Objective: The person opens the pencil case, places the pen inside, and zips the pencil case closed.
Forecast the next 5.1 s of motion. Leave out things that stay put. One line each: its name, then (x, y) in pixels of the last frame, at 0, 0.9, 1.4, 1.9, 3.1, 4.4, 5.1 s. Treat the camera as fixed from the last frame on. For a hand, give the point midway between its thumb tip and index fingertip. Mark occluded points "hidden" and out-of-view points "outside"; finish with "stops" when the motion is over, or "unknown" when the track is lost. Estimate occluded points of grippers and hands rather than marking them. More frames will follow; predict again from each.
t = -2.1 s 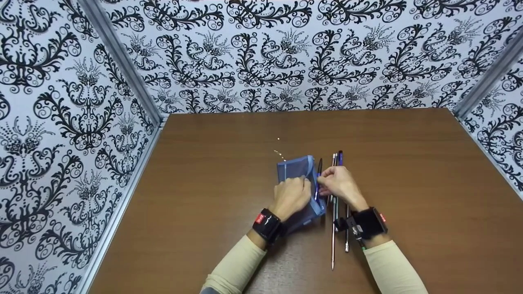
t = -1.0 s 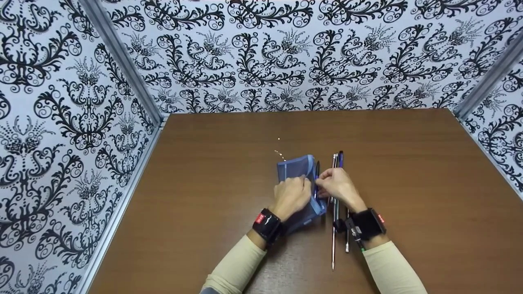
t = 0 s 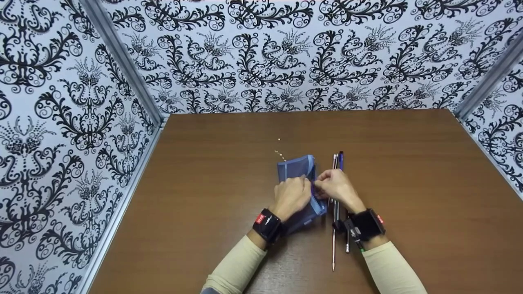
black and white striped pencil: (347, 222) (347, 222) (347, 222) (347, 222) (348, 221) (353, 215) (352, 210)
right hand: (317, 186) (323, 184) (333, 187) (345, 193) (350, 207) (350, 200) (350, 196)

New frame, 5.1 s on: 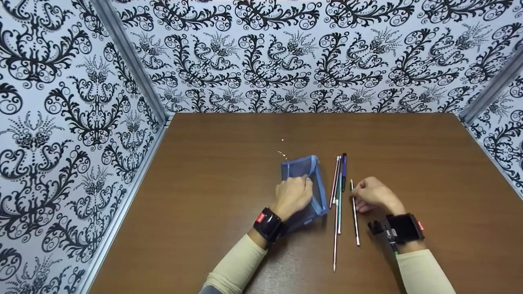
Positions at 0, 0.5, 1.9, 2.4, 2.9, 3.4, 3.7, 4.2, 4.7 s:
black and white striped pencil: (355, 212) (354, 212) (347, 199) (346, 192) (347, 183) (347, 177) (343, 175) stops
right hand: (353, 198) (353, 197) (349, 185) (350, 178) (354, 170) (354, 165) (351, 163) stops

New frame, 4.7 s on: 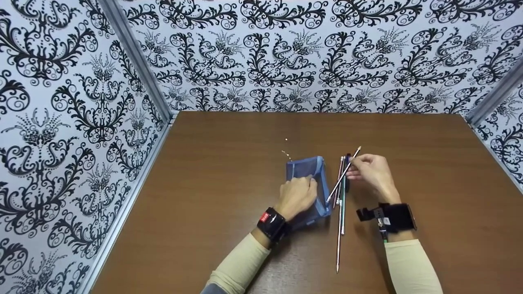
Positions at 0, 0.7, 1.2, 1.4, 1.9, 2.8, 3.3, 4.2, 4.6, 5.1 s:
black and white striped pencil: (344, 174) (338, 176) (338, 177) (337, 177) (333, 178) (328, 180) (326, 182) (321, 185) stops
right hand: (352, 162) (347, 165) (346, 166) (345, 166) (339, 169) (332, 174) (329, 176) (325, 179) stops

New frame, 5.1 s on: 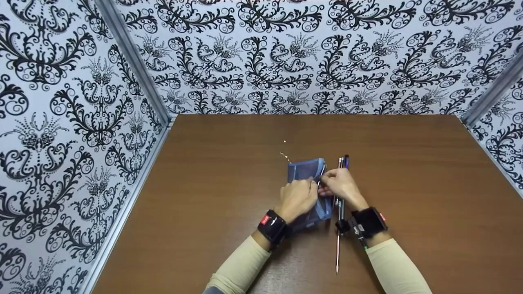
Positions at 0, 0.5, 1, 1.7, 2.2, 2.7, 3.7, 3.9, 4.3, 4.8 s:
right hand: (322, 182) (321, 183) (321, 184) (320, 184) (320, 184) (320, 183) (325, 179) (328, 177) (338, 172) (346, 172)

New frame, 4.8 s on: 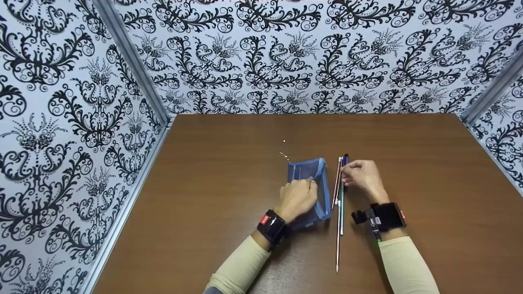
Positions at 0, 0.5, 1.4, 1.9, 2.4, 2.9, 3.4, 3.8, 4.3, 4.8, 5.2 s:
right hand: (345, 171) (351, 173) (349, 178) stops

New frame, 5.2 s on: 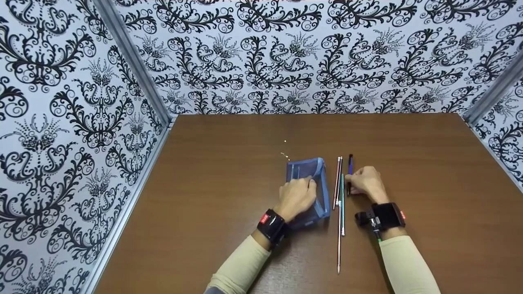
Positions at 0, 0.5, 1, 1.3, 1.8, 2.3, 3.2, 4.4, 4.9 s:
blue pen with black ends: (350, 175) (349, 172) (348, 168) (348, 167) (347, 165) (347, 163) (346, 161) (344, 160) (341, 161)
right hand: (350, 182) (350, 179) (348, 176) (349, 175) (348, 173) (347, 173) (346, 170) (345, 170) (341, 171)

